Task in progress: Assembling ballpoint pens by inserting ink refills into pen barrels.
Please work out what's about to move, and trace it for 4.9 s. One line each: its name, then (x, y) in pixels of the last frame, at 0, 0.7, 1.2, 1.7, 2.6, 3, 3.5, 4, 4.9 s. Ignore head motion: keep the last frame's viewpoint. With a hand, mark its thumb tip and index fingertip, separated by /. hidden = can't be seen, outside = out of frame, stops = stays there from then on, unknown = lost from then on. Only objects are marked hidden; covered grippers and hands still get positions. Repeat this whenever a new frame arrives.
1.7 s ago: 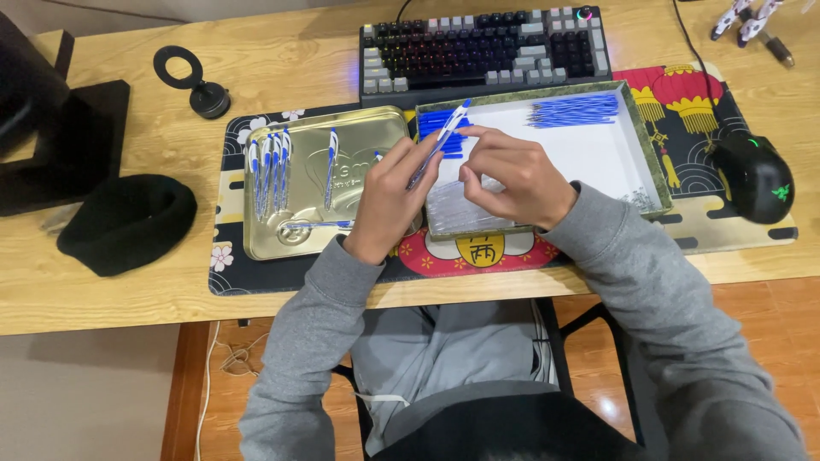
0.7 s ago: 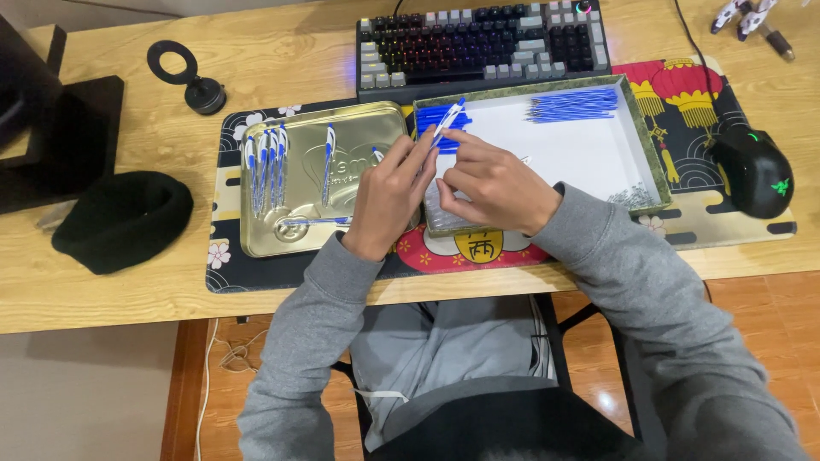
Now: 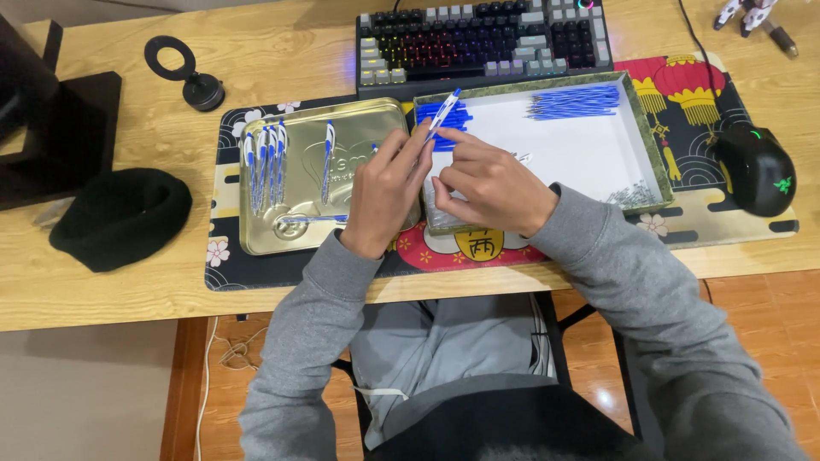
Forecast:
white and clear ballpoint pen: (432, 129) (432, 130) (435, 133) (442, 129) (438, 144) (407, 122) (405, 121) (413, 128) (414, 121)
blue pen plunger: (456, 95) (458, 95) (461, 98) (476, 100) (493, 133) (468, 110) (455, 104) hidden hidden
left hand: (428, 144)/(432, 123) (428, 146)/(432, 123) (431, 149)/(436, 129) (434, 145)/(439, 127) (433, 153)/(428, 143) (394, 133)/(402, 119) (397, 133)/(402, 120) (395, 135)/(410, 119) (404, 132)/(407, 111)
right hand: (435, 180)/(446, 189) (439, 178)/(449, 188) (437, 180)/(447, 189) (480, 126)/(486, 161) (503, 143)/(505, 134) (480, 114)/(477, 103) (445, 116)/(448, 101) (454, 135)/(437, 107) (524, 118)/(520, 106)

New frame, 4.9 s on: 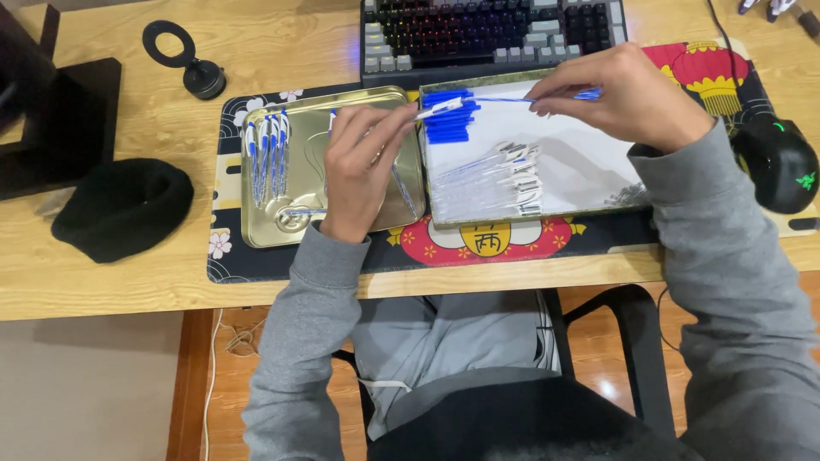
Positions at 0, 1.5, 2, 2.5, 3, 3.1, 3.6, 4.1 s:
white and clear ballpoint pen: (420, 114) (481, 154) (522, 165) (495, 157) (498, 160) hidden hidden hidden
thin blue ink refill: (502, 100) hidden (592, 112) stops
left hand: (409, 125)/(412, 104) (466, 155)/(475, 143) (509, 162)/(534, 156) (489, 172)/(491, 153) (476, 188)/(507, 163) (474, 192)/(511, 170) (466, 180)/(494, 175) (448, 160)/(472, 159)
right hand: (536, 112)/(531, 99) (566, 142)/(545, 119) (568, 176)/(545, 161) (629, 168)/(614, 158) (617, 150)/(594, 143) (575, 131)/(553, 130) (480, 150)/(490, 169) (473, 157)/(477, 174)

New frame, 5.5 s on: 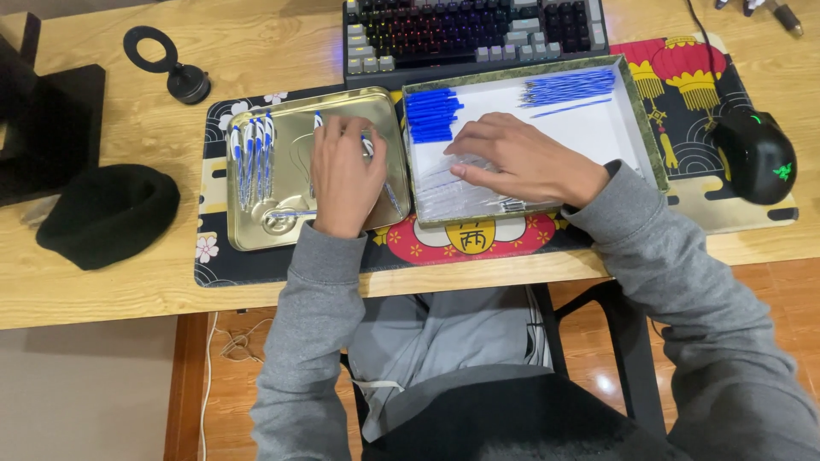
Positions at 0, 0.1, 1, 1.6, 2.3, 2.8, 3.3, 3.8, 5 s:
white and clear ballpoint pen: (383, 173) (383, 173) (379, 145) (383, 147) (376, 144) (373, 134) (396, 134) (397, 119) (406, 127)
black computer mouse: (755, 155) (755, 155) (755, 155) (738, 130) (727, 136) (730, 132) (725, 161) stops
blue pen plunger: hidden hidden (386, 118) (392, 117) (399, 116) (412, 108) (427, 97) (421, 81) (441, 90)
left hand: (372, 134)/(372, 130) (374, 138)/(370, 130) (383, 135)/(380, 137) (393, 134)/(391, 133) (382, 143)/(388, 122) (381, 127)/(393, 108) (409, 134)/(419, 108) (396, 132)/(406, 87) (409, 134)/(420, 97)
right hand: (449, 169)/(450, 162) (451, 167)/(452, 163) (514, 89)/(509, 99) (700, 130)/(748, 88) (693, 131)/(730, 99) (693, 130)/(739, 91) (638, 80)/(622, 74) (412, 185)/(415, 188) (435, 139)/(450, 159)

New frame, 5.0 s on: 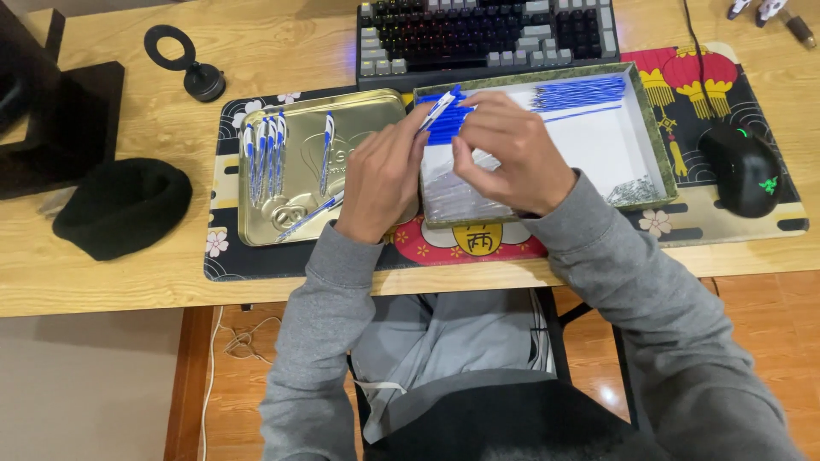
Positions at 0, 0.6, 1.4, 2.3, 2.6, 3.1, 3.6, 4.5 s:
white and clear ballpoint pen: (427, 122) (434, 140) (389, 124) (406, 133) (404, 134) (404, 135) (409, 136) (413, 140)
blue pen plunger: (456, 91) (476, 123) (443, 90) (432, 94) hidden hidden hidden hidden
left hand: (423, 134)/(435, 98) (435, 149)/(439, 127) (385, 128)/(396, 111) (406, 135)/(417, 123) (403, 135)/(414, 123) (404, 137)/(416, 125) (408, 136)/(421, 126) (412, 138)/(423, 133)
right hand: (449, 139)/(463, 159) (485, 106)/(488, 143) (457, 88)/(449, 83) (437, 96)/(434, 86) (440, 99)/(438, 84) (451, 117)/(454, 116) (493, 130)/(495, 138) (472, 139)/(476, 148)

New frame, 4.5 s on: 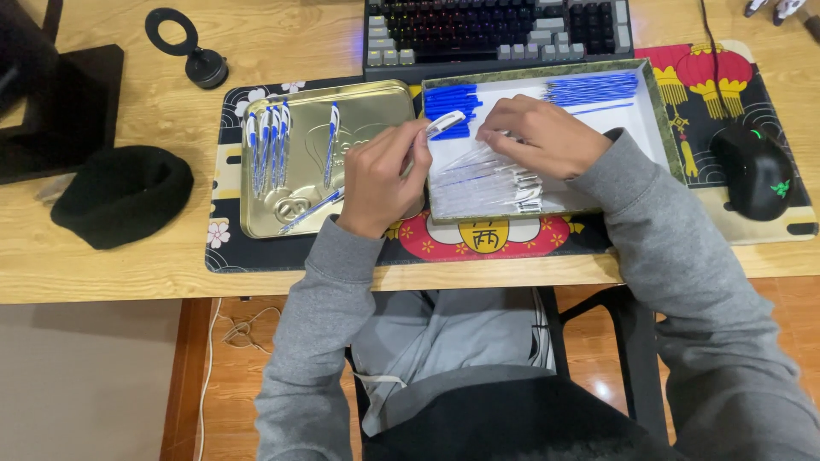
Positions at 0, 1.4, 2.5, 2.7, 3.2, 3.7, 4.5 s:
white and clear ballpoint pen: (424, 136) (428, 137) (448, 141) (435, 131) (419, 117) (413, 109) (421, 112)
thin blue ink refill: hidden hidden hidden (482, 125) (521, 88) (588, 110) (579, 108)
left hand: (424, 134)/(434, 129) (426, 134)/(437, 133) (436, 144)/(463, 140) (421, 129)/(441, 116) (420, 121)/(422, 103) (414, 117)/(413, 96) (418, 118)/(420, 97)
right hand: (483, 136)/(486, 145) (482, 137)/(480, 145) (491, 156)/(472, 137) (510, 132)/(495, 122) (571, 77)/(560, 72) (628, 103)/(619, 99) (582, 101)/(576, 97)

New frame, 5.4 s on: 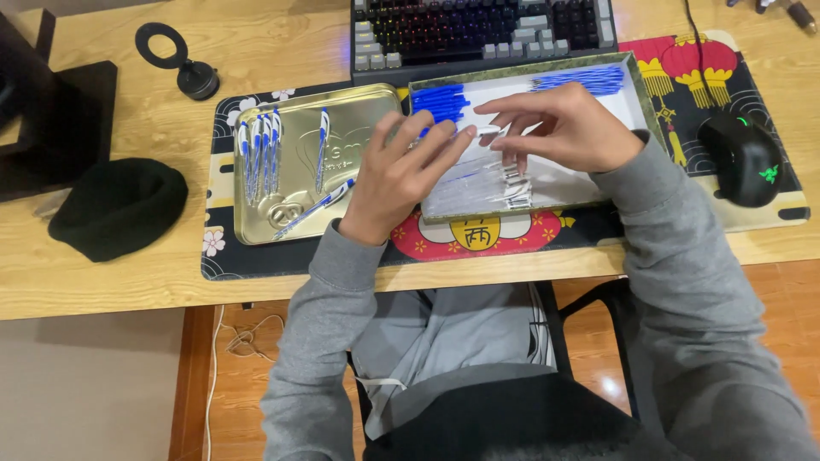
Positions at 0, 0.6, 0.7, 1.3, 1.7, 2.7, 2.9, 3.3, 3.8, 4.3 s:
white and clear ballpoint pen: (459, 140) (459, 131) (462, 127) (472, 151) (478, 153) hidden hidden hidden hidden hidden
left hand: (448, 135)/(466, 128) (455, 127)/(470, 123) (449, 128)/(465, 117) (474, 162)/(476, 147) (480, 165)/(482, 151) (485, 177)/(487, 170) (481, 168)/(480, 169) (466, 153)/(474, 143) (466, 161)/(470, 158) (465, 162)/(462, 173)
right hand: (498, 156)/(473, 112) (510, 144)/(498, 131) (514, 136)/(502, 127) (617, 169)/(608, 160) (628, 172)/(618, 178) (495, 129)/(481, 140) (495, 128)/(480, 138) (496, 134)/(479, 146) (541, 139)/(532, 137) (553, 145)/(548, 136)

